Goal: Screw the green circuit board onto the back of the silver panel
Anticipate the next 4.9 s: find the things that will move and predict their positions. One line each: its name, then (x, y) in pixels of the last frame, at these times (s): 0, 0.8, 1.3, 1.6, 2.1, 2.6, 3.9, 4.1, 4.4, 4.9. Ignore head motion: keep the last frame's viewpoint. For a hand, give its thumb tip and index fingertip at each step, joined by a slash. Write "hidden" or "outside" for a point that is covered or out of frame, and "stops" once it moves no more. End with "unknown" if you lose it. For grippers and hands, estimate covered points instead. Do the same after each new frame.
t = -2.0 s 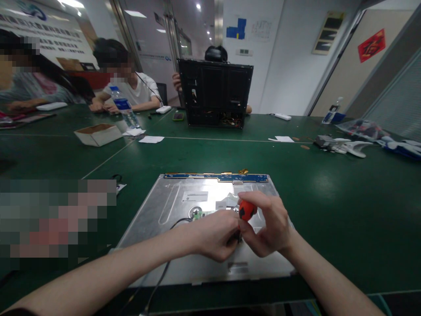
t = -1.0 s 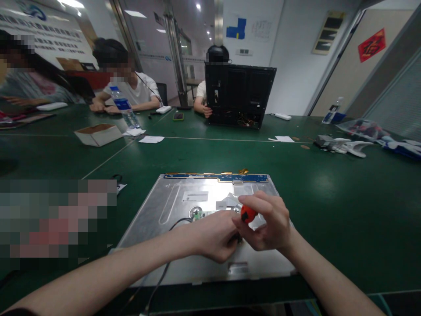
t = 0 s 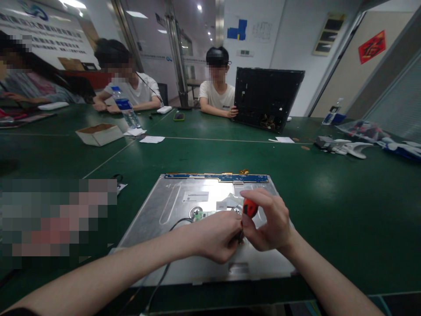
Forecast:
right hand: (189, 220)/(181, 200) (183, 217)/(180, 204) (191, 223)/(179, 202) (181, 217)/(179, 205) (188, 221)/(180, 204) (191, 224)/(180, 203) (190, 226)/(178, 202) (186, 221)/(180, 205) (186, 223)/(179, 204) (181, 217)/(178, 205)

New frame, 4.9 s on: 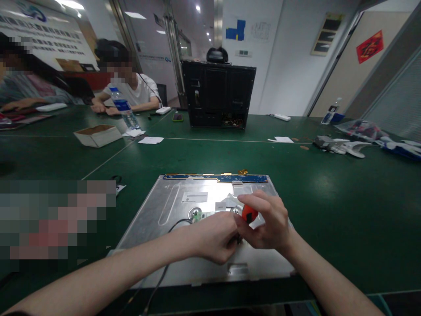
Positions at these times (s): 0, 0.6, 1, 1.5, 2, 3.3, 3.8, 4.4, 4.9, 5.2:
red and black screwdriver: (248, 216) (248, 213) (248, 214) (249, 214) (250, 216) (249, 216) (249, 215) (249, 217) (249, 215) (243, 208)
right hand: (180, 218)/(177, 205) (186, 219)/(179, 204) (181, 219)/(177, 205) (186, 222)/(180, 206) (180, 221)/(179, 210) (189, 227)/(181, 211) (187, 225)/(178, 209) (180, 224)/(177, 207) (179, 219)/(177, 205) (187, 223)/(177, 198)

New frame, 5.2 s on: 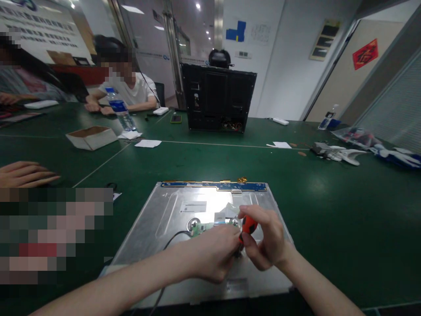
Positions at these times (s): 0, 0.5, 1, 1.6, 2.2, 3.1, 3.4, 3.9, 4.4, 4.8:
red and black screwdriver: (247, 229) (251, 228) (249, 228) (251, 232) (253, 233) (254, 240) (251, 236) (250, 235) (251, 237) (248, 239)
right hand: (189, 240)/(180, 216) (184, 231)/(182, 218) (190, 236)/(180, 217) (181, 230)/(181, 218) (187, 234)/(183, 220) (187, 236)/(183, 227) (189, 239)/(181, 222) (182, 242)/(181, 223) (182, 238)/(183, 226) (192, 239)/(182, 221)

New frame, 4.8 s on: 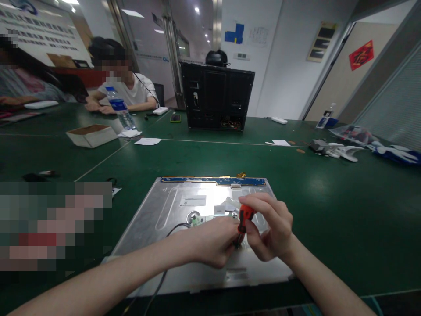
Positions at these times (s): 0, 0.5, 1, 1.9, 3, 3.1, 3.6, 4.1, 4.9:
right hand: (190, 226)/(180, 206) (188, 223)/(181, 209) (183, 225)/(184, 212) (191, 226)/(180, 207) (188, 224)/(182, 207) (182, 223)/(180, 208) (181, 223)/(180, 207) (183, 223)/(179, 207) (189, 222)/(182, 205)

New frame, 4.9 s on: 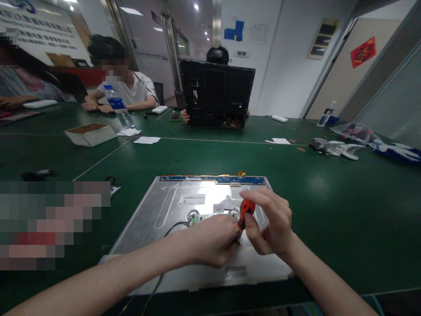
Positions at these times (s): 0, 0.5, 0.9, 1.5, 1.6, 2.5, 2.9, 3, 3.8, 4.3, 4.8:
red and black screwdriver: (245, 214) (248, 217) (244, 216) (242, 212) (247, 213) (246, 216) (246, 214) (244, 212) (253, 210) (251, 208) (252, 213)

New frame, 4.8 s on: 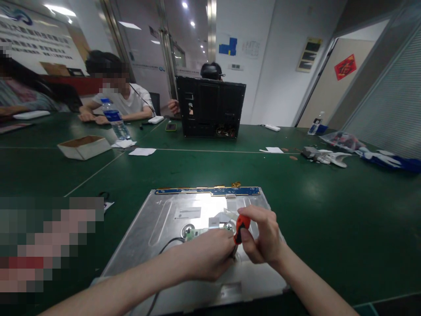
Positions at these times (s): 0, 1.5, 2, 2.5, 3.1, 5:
right hand: (186, 235)/(177, 219) (185, 231)/(181, 216) (186, 229)/(174, 219) (177, 234)/(172, 226) (184, 238)/(175, 225) (180, 238)/(173, 219)

